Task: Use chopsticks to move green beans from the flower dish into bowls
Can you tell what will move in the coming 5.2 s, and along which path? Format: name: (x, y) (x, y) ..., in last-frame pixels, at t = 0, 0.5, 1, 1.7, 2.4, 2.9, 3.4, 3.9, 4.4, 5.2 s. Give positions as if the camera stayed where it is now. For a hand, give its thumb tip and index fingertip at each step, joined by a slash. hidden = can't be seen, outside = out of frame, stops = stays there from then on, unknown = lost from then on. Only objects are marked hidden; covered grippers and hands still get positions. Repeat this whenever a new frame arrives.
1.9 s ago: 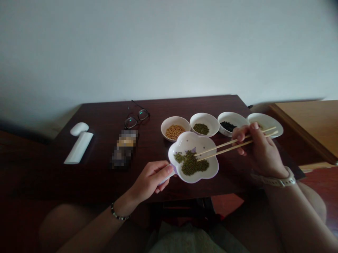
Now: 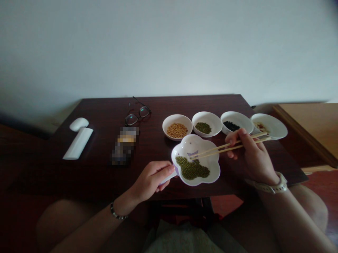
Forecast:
white flower-shaped dish with handle: (195, 160) (194, 166) (192, 163) (195, 162) (194, 163) (190, 166) (194, 163) stops
pair of wooden chopsticks: (230, 146) (248, 131) (239, 138) (224, 147) (226, 146) (250, 131) (228, 145) (224, 147) (224, 148) (226, 148)
left hand: (177, 166)/(168, 182) (175, 169)/(172, 184) (174, 167)/(172, 181) (177, 167)/(175, 181) (176, 167)/(174, 181) (172, 170)/(169, 184) (176, 167)/(173, 182) stops
right hand: (240, 128)/(233, 145) (266, 118)/(255, 131) (251, 122)/(243, 136) (230, 131)/(224, 146) (237, 127)/(233, 142) (266, 120)/(258, 129) (236, 127)/(230, 142) (232, 129)/(226, 145) (229, 130)/(224, 146) (233, 129)/(230, 144)

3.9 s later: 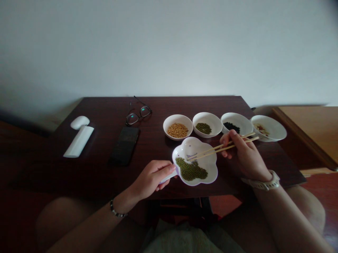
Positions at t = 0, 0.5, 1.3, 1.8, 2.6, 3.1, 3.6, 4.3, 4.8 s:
pair of wooden chopsticks: (223, 148) (223, 148) (225, 148) (225, 148) (248, 133) (228, 146) (220, 147) stops
right hand: (231, 130)/(225, 146) (228, 131)/(223, 146) (232, 130)/(229, 145) (232, 130)/(227, 146) (264, 121)/(255, 132) (234, 129)/(229, 143) (227, 131)/(223, 145) stops

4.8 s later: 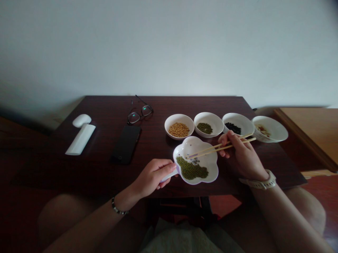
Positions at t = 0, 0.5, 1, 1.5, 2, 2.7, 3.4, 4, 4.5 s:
pair of wooden chopsticks: (222, 147) (234, 140) (238, 137) (221, 148) (221, 148) (222, 147) (222, 149) (224, 149) (221, 150)
right hand: (228, 131)/(224, 145) (247, 125)/(242, 137) (251, 124)/(246, 135) (225, 132)/(221, 146) (228, 132)/(224, 145) (230, 130)/(226, 144) (226, 132)/(223, 147) (230, 131)/(227, 145) (226, 133)/(223, 148)

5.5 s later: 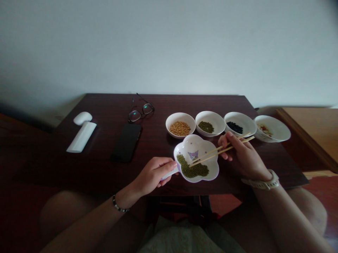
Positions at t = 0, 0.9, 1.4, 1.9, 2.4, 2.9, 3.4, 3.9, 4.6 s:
white flower-shaped dish with handle: (195, 159) (194, 159) (195, 159) (199, 164) (199, 165) (198, 160) (194, 161) (194, 158) (195, 158)
pair of wooden chopsticks: (222, 150) (225, 148) (232, 146) (233, 147) (234, 148) (227, 156) (219, 153) (222, 152) (222, 151)
right hand: (226, 132)/(224, 146) (231, 130)/(228, 145) (243, 127)/(240, 143) unknown

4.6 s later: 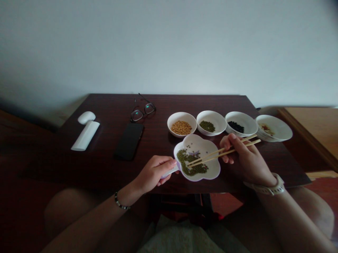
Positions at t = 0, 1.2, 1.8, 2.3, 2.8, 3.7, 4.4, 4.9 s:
pair of wooden chopsticks: (224, 152) (225, 150) (223, 150) (225, 148) (231, 145) (234, 143) (229, 144) (228, 144)
right hand: (230, 134)/(226, 150) (231, 132)/(228, 145) (229, 133)/(226, 147) (231, 132)/(228, 146) (242, 127)/(241, 141) (238, 129)/(231, 142) stops

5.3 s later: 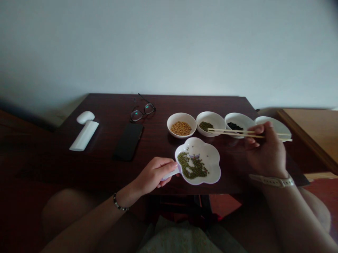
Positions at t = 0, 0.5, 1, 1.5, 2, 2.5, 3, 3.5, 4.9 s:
pair of wooden chopsticks: (250, 134) (241, 139) (234, 142) (231, 142) (230, 143) (242, 136) (248, 134) (231, 143) (230, 144)
right hand: (264, 121)/(261, 132) (251, 124)/(244, 137) (241, 127)/(233, 141) (239, 128)/(232, 141) (238, 128)/(232, 141) (256, 122)/(253, 134) (261, 122)/(257, 133) (238, 128)/(232, 142) (239, 128)/(234, 142)

